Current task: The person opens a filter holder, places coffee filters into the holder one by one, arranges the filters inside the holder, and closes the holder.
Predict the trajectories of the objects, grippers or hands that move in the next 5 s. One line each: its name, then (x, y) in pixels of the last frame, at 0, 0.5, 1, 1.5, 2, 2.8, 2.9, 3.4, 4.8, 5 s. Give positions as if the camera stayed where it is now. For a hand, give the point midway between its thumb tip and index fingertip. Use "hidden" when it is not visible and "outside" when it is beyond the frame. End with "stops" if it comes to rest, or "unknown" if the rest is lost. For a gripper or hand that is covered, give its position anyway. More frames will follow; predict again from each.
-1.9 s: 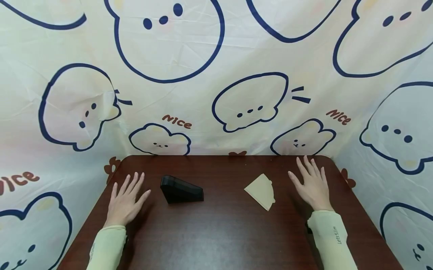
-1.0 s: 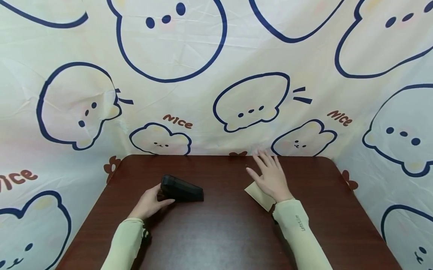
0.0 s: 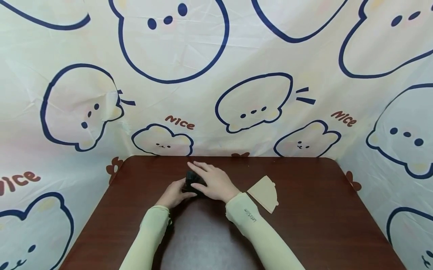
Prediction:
right hand: (186, 174) (182, 178) (182, 177) (185, 176) (188, 175) (197, 172) (198, 172) (204, 171) (235, 177) (235, 177)

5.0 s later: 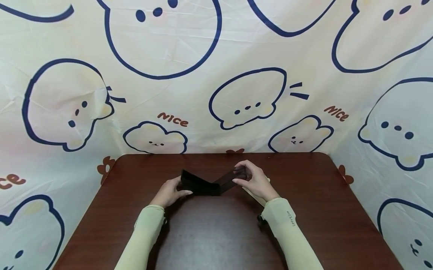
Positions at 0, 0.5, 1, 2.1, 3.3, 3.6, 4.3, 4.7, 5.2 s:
beige paper coffee filter: (256, 197) (256, 197) (256, 197) (259, 189) stops
right hand: (230, 174) (230, 174) (231, 174) (254, 177) stops

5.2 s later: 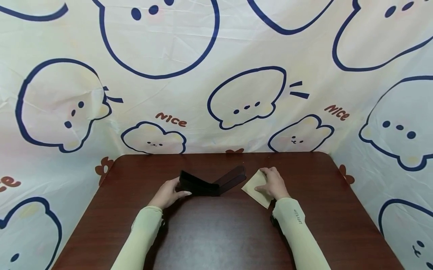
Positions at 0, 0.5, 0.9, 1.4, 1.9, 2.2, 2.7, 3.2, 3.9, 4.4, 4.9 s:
beige paper coffee filter: (258, 189) (258, 189) (258, 188) (258, 188) (258, 185) (260, 182) (264, 177) (264, 165) (246, 154) (227, 154) (213, 158)
right hand: (254, 178) (254, 181) (253, 181) (253, 180) (253, 176) (256, 172) (261, 167) (261, 156) (244, 146) (222, 147) (207, 153)

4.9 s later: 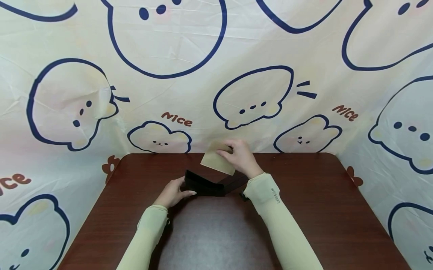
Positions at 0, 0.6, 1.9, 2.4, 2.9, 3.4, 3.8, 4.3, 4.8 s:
beige paper coffee filter: (219, 157) (209, 161) (202, 175) (201, 176) (201, 178) stops
right hand: (213, 152) (202, 160) (194, 170) (193, 173) (193, 175) (192, 176) stops

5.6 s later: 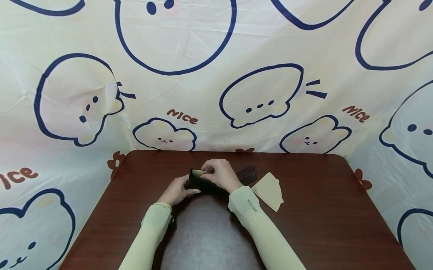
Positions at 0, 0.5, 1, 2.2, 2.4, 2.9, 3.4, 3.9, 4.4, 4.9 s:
beige paper coffee filter: (269, 191) (269, 191) (269, 191) (268, 191) (268, 191) (268, 190) (270, 186) (271, 181) (272, 178) (272, 169)
right hand: (197, 173) (208, 162) (235, 150) (264, 176) (262, 178) (261, 177) (264, 172) (266, 164) (267, 165) (269, 155)

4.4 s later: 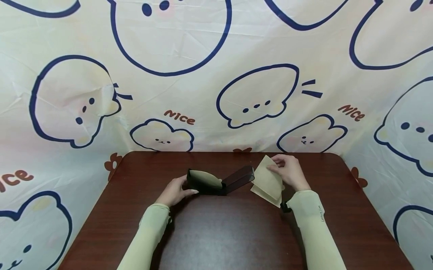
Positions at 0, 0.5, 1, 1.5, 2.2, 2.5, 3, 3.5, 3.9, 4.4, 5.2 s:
beige paper coffee filter: (269, 177) (268, 168) (266, 157) (254, 149) (229, 152) (220, 156) (210, 161) (206, 169) (205, 171) (204, 174) (201, 176)
right hand: (264, 164) (266, 154) (264, 145) (251, 136) (223, 141) (213, 148) (203, 155) (198, 160) (196, 161) (195, 165) (194, 172)

